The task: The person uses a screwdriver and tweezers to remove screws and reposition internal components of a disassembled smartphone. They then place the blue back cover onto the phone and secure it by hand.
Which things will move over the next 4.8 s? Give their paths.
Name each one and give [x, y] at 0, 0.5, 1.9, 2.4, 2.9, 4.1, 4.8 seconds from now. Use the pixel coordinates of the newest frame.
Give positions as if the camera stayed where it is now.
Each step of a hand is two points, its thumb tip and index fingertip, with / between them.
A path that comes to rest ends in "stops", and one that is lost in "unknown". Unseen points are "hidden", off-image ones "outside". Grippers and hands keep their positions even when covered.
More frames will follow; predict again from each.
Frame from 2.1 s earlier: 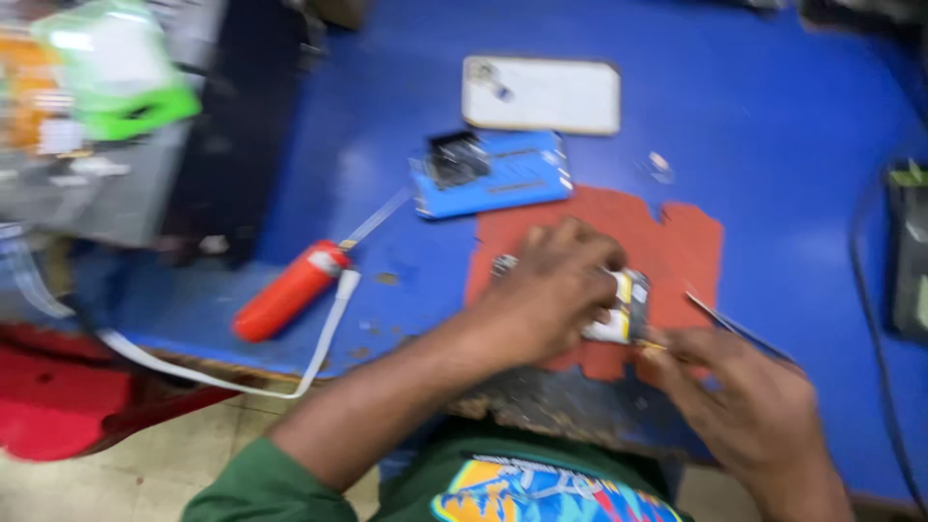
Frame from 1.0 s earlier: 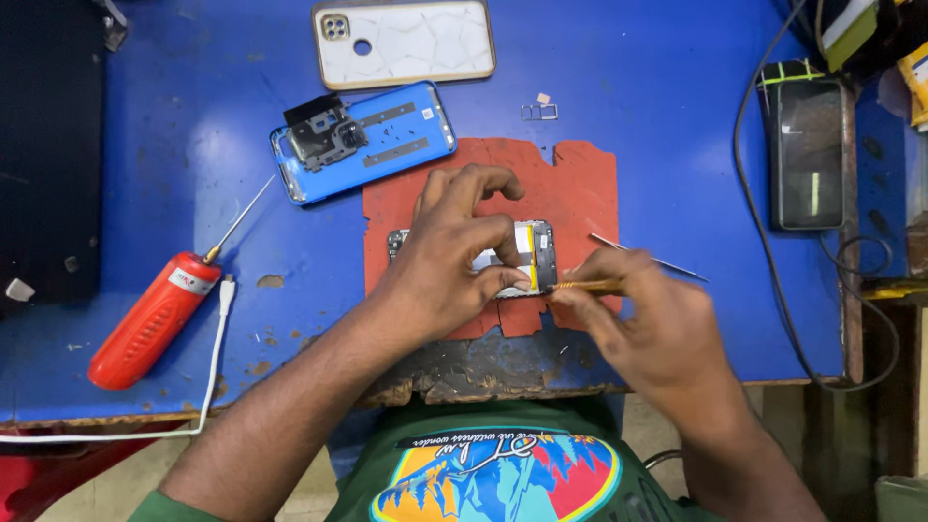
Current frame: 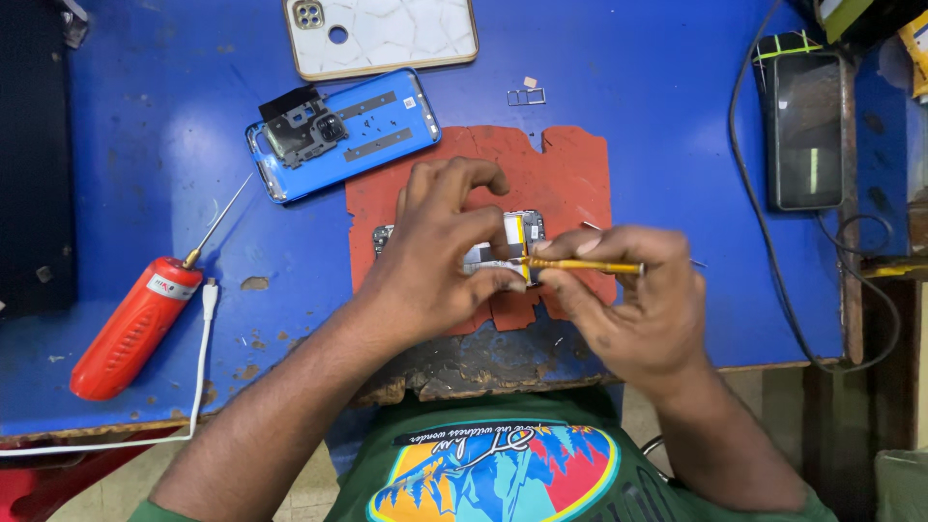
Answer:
gold precision screwdriver: [574, 264] [586, 226] [577, 222] [599, 181] [450, 70] [617, 211] [647, 245]
left hand: [517, 288]/[503, 249] [512, 301]/[500, 220] [509, 307]/[499, 221] [514, 289]/[507, 210] [289, 117]/[303, 107] [507, 237]/[498, 222] [493, 247]/[498, 234]
right hand: [550, 273]/[598, 241] [563, 232]/[593, 204] [542, 222]/[567, 201] [565, 185]/[591, 145] [436, 85]/[443, 37] [590, 218]/[660, 191] [618, 247]/[689, 220]

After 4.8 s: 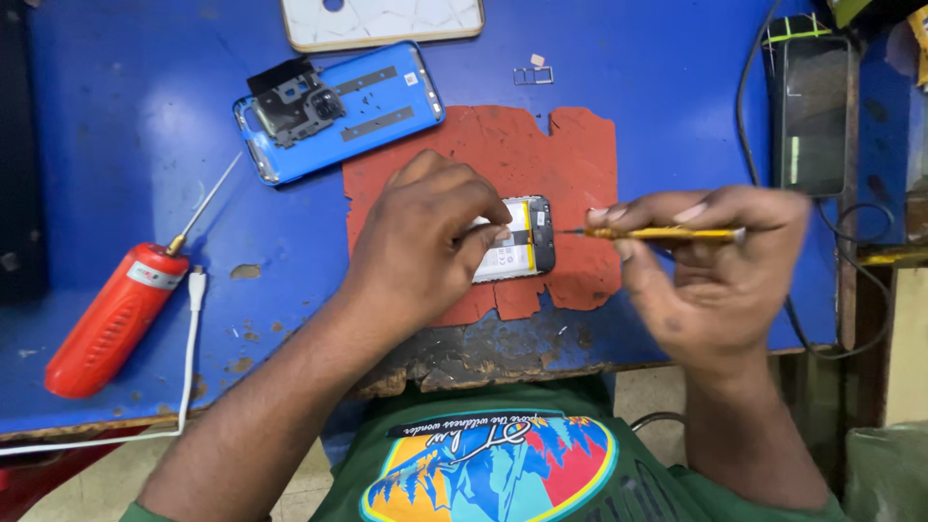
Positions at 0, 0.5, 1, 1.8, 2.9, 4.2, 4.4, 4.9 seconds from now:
gold precision screwdriver: [655, 233] [606, 273] [598, 267] [612, 268] [599, 262] [604, 236] [602, 241] [617, 194]
opened smartphone with exposed battery: [487, 239] [507, 244] [507, 243] [483, 247] [486, 247] [493, 243] stops
left hand: [494, 235]/[500, 221] [496, 251]/[509, 244] [497, 254]/[510, 244] [502, 272]/[514, 255] [508, 284]/[521, 235] [509, 300]/[510, 202] stops
right hand: [624, 235]/[700, 209] [582, 277]/[613, 263] [561, 267]/[603, 242] [575, 275]/[615, 248] [574, 267]/[630, 238] [561, 238]/[601, 211] [558, 239]/[594, 227] [587, 201]/[612, 162]

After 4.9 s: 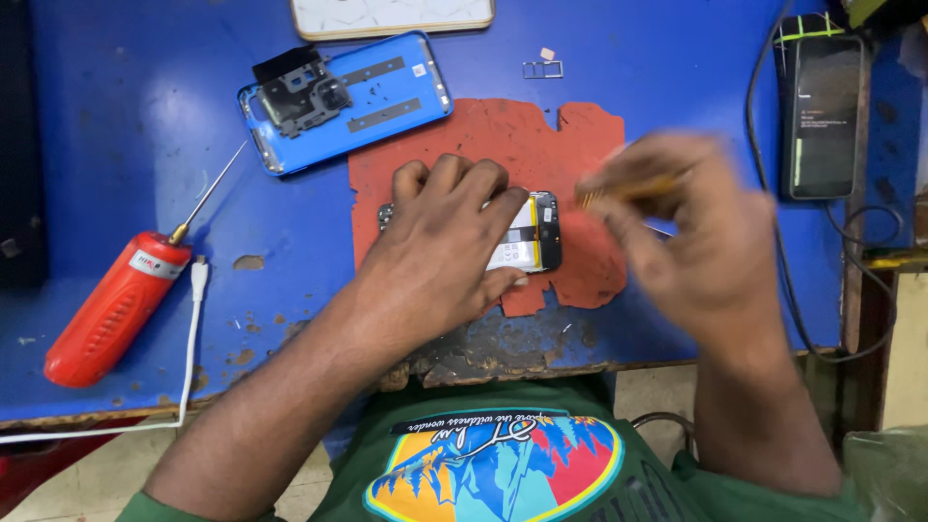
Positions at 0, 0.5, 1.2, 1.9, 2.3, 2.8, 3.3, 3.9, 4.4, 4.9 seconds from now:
gold precision screwdriver: [631, 190] [420, 54] [632, 181] [617, 207] [633, 215] [615, 224] [612, 229] [624, 220] [612, 219] [611, 214]
left hand: [520, 290]/[519, 196] [526, 283]/[516, 199] [523, 219]/[518, 199] [517, 228]/[516, 213] [517, 228]/[505, 212] [522, 230]/[495, 219] [518, 229]/[494, 219] [523, 288]/[525, 184] [521, 292]/[518, 191] [521, 294]/[518, 192]
right hand: [600, 197]/[627, 157] [410, 75]/[413, 30] [603, 191]/[676, 165] [592, 211]/[658, 195] [607, 220]/[679, 206] [587, 231]/[660, 210] [584, 233]/[655, 217] [603, 226]/[649, 204] [585, 221]/[622, 193] [568, 211]/[610, 200]

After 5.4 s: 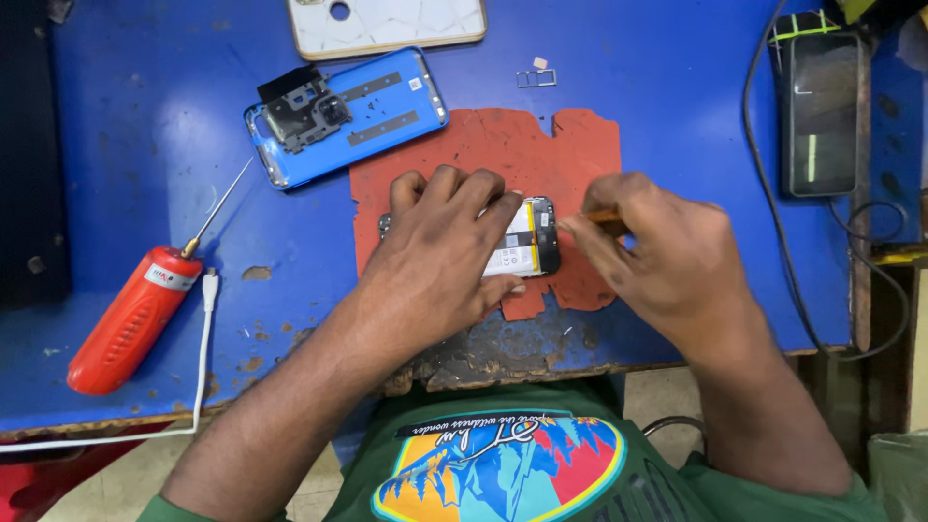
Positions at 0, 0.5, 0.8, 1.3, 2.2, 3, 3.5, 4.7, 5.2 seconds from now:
gold precision screwdriver: [602, 219] [662, 192] [642, 227] [677, 216] [687, 244] [701, 254] [602, 223] [628, 227] [571, 245]
black motherboard cover plate: [303, 109] [303, 109] [303, 109] [303, 109] [321, 99] [423, 199] [488, 204] [549, 200] [500, 218]
opened smartphone with exposed battery: [502, 239] [500, 241] [494, 242] [519, 229] [482, 238] stops
left hand: [518, 297]/[515, 196] [511, 301]/[515, 193] [491, 304]/[494, 203] [517, 276]/[522, 188] [309, 122]/[310, 74] [410, 242]/[396, 102] [487, 230]/[457, 144] [462, 290]/[462, 231] [422, 278]/[405, 214]
right hand: [572, 224]/[598, 195] [632, 192]/[665, 138] [625, 235]/[632, 208] [659, 212]/[669, 205] [668, 209]/[673, 203] [638, 227]/[642, 207] [518, 214]/[533, 168] [553, 235]/[561, 182] [514, 255]/[497, 194]

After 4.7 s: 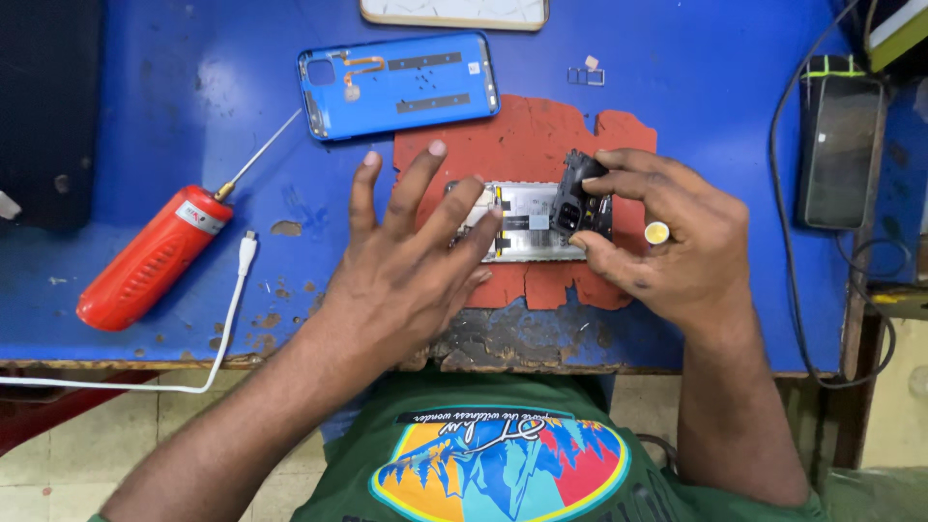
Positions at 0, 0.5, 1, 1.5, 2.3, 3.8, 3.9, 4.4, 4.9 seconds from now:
gold precision screwdriver: [657, 232] [601, 243] [635, 221] [580, 245] [527, 251] [519, 240] [517, 240] [509, 246] [510, 266]
black motherboard cover plate: [583, 197] [534, 209] [571, 190] [516, 214] [473, 224] stops
opened smartphone with exposed battery: [522, 222] [522, 222] [522, 222] [522, 222] [514, 204] [510, 226] [509, 226] [506, 221] [537, 199]
left hand: [482, 276]/[492, 218] [447, 259]/[443, 192] [498, 283]/[483, 193] [476, 282]/[456, 181] [452, 254]/[457, 196] [452, 261]/[454, 192] [451, 262]/[452, 193] [448, 263]/[452, 194] [452, 259]/[450, 169]
right hand: [580, 232]/[598, 181] [540, 247]/[536, 183] [572, 225]/[578, 163] [526, 254]/[523, 194] [485, 260]/[471, 210] [482, 261]/[481, 202] [483, 260]/[482, 201] [478, 264]/[481, 203] [479, 263]/[477, 193]

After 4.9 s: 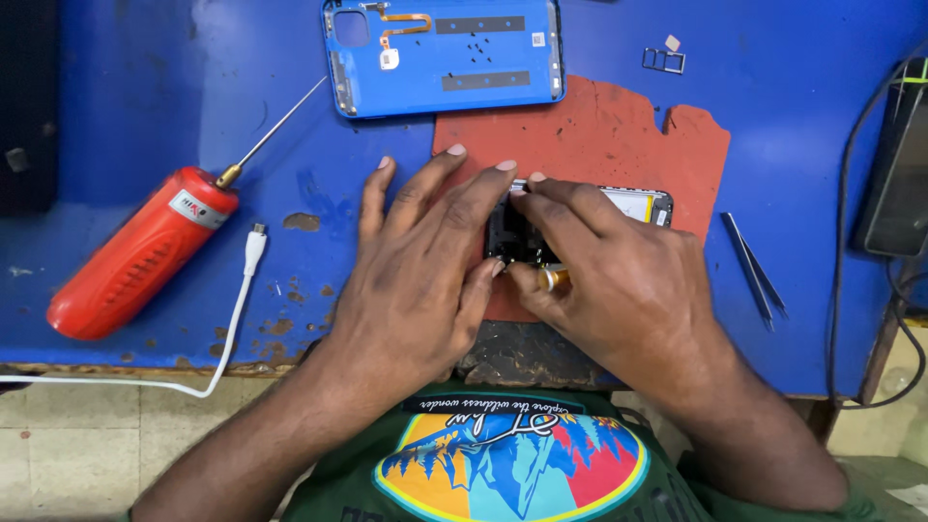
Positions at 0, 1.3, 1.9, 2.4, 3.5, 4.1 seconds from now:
gold precision screwdriver: [554, 278] [589, 302] [807, 222] [591, 31] [545, 10] [836, 134]
black motherboard cover plate: [513, 232] [524, 238] [530, 230] stops
opened smartphone with exposed battery: [602, 212] [592, 224] [583, 231] stops
left hand: [488, 265]/[501, 165] [490, 277]/[521, 172] [515, 269]/[527, 171] [513, 267]/[522, 179] stops
right hand: [516, 270]/[524, 191] [574, 270]/[540, 228] [804, 194]/[742, 167] [565, 39]/[598, 3] [522, 27]/outside [794, 138]/[913, 89]

